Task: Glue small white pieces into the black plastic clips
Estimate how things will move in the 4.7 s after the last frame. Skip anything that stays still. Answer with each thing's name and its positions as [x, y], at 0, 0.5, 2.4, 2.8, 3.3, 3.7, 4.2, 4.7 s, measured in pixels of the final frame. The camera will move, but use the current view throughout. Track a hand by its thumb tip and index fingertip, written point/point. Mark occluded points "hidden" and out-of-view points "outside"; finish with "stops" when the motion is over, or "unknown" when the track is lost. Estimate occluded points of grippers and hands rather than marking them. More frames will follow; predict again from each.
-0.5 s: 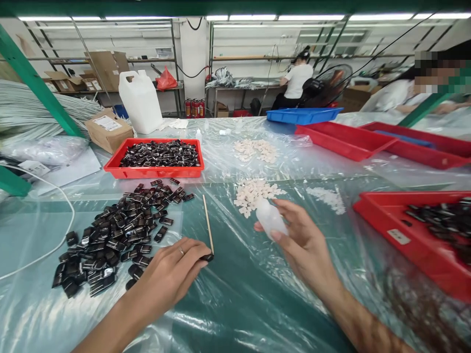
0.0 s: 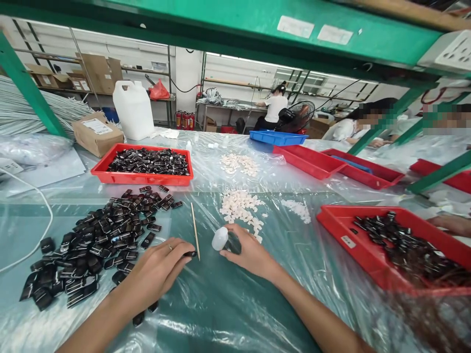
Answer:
black plastic clip: [190, 254] [194, 260] hidden hidden [189, 279] [194, 266] [204, 279] [205, 283]
right hand: [225, 246]/[223, 232] [244, 227]/[243, 235] [232, 260]/[234, 247] [283, 202]/[288, 198] [279, 211]/[285, 207] [276, 207]/[283, 208] [213, 296]/[214, 286] [211, 295]/[213, 283]

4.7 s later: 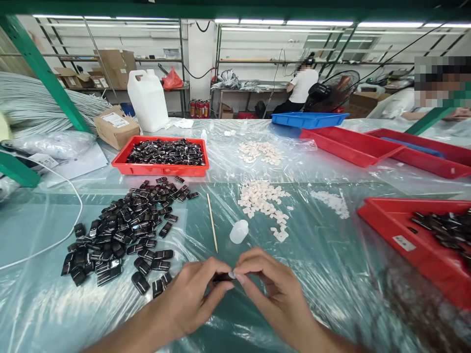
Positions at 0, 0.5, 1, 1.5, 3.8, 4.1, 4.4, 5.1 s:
translucent glue squeeze bottle: [239, 231] [239, 231] [239, 231] [239, 231] [239, 231] [238, 231] [249, 240] [263, 261]
black plastic clip: [223, 277] [224, 281] [228, 290] [225, 289] hidden hidden hidden hidden
black plastic clip: hidden hidden hidden hidden hidden [197, 234] [215, 253] [221, 249]
small translucent white piece: [232, 275] [233, 279] [237, 287] hidden hidden hidden hidden hidden
left hand: [229, 285]/[232, 278] [226, 288]/[232, 283] [230, 292]/[237, 289] [223, 294]/[236, 291] [176, 226]/[167, 226] [198, 239]/[199, 236] [211, 257]/[219, 248] [215, 251]/[220, 242]
right hand: [230, 289]/[232, 278] [232, 300]/[231, 286] [241, 293]/[235, 296] [240, 295]/[237, 297] [249, 234]/[243, 227] [240, 236]/[241, 231] [244, 247]/[248, 234] [257, 271]/[254, 249]

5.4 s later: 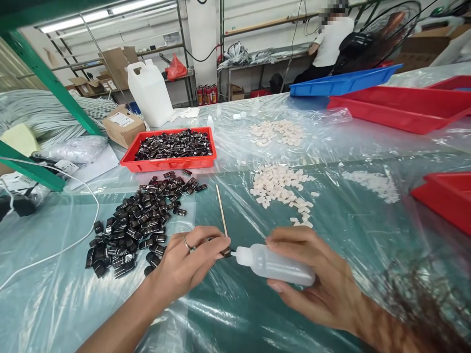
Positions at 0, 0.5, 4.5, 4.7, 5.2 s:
translucent glue squeeze bottle: [275, 265] [285, 271] [271, 239] [270, 244] [279, 250]
left hand: [216, 248]/[225, 242] [222, 250]/[230, 243] [226, 256]/[233, 244] [227, 255]/[232, 246] [229, 254]/[233, 249]
right hand: [275, 269]/[265, 251] [281, 271]/[274, 261] [271, 250]/[261, 230] [266, 248]/[254, 234] [264, 258]/[263, 241]

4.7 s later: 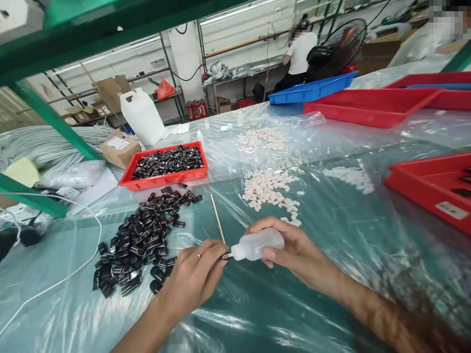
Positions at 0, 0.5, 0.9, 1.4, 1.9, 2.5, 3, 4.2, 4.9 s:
translucent glue squeeze bottle: [258, 244] [264, 249] [266, 253] [269, 258] [274, 273] [279, 241] [268, 238] [272, 271] [272, 274]
black plastic clip: [224, 256] [226, 256] [228, 259] [230, 259] [232, 260] [224, 258] [220, 248] [225, 263] [228, 265]
left hand: [224, 259]/[229, 251] [225, 258]/[229, 253] [222, 259]/[229, 255] [222, 262]/[230, 257] [224, 262]/[232, 256] [223, 262]/[227, 254] [220, 253]/[228, 247] [231, 263]/[227, 264] [231, 264]/[228, 265]
right hand: [254, 248]/[247, 237] [254, 258]/[252, 242] [258, 267]/[256, 248] [262, 274]/[254, 252] [279, 301]/[260, 271] [272, 254]/[271, 234] [265, 236]/[261, 233] [276, 294]/[259, 268] unknown

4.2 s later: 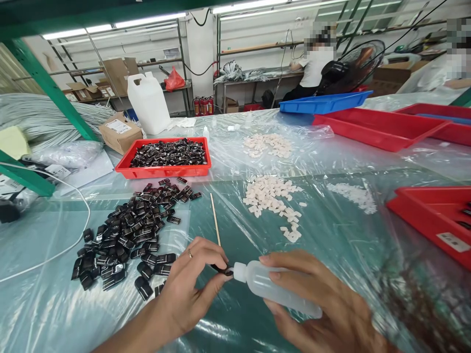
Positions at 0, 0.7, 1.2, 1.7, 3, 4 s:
translucent glue squeeze bottle: [275, 285] [276, 290] [277, 293] [280, 289] [240, 252] [240, 252]
black plastic clip: [223, 270] [225, 272] [226, 272] [225, 270] [212, 251] [234, 286]
left hand: [229, 270]/[225, 271] [228, 271]/[226, 272] [228, 270]/[228, 272] [228, 270]/[227, 270] [216, 257]/[212, 248] [237, 296]/[237, 289]

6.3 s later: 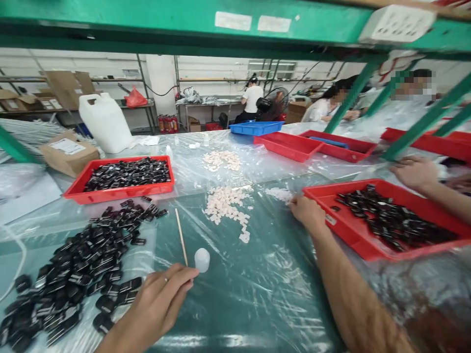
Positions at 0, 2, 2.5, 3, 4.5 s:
right hand: [285, 205]/[293, 204] [204, 314]/[201, 297] [198, 312]/[202, 294] [204, 294]/[200, 292] [219, 225]/[210, 227]

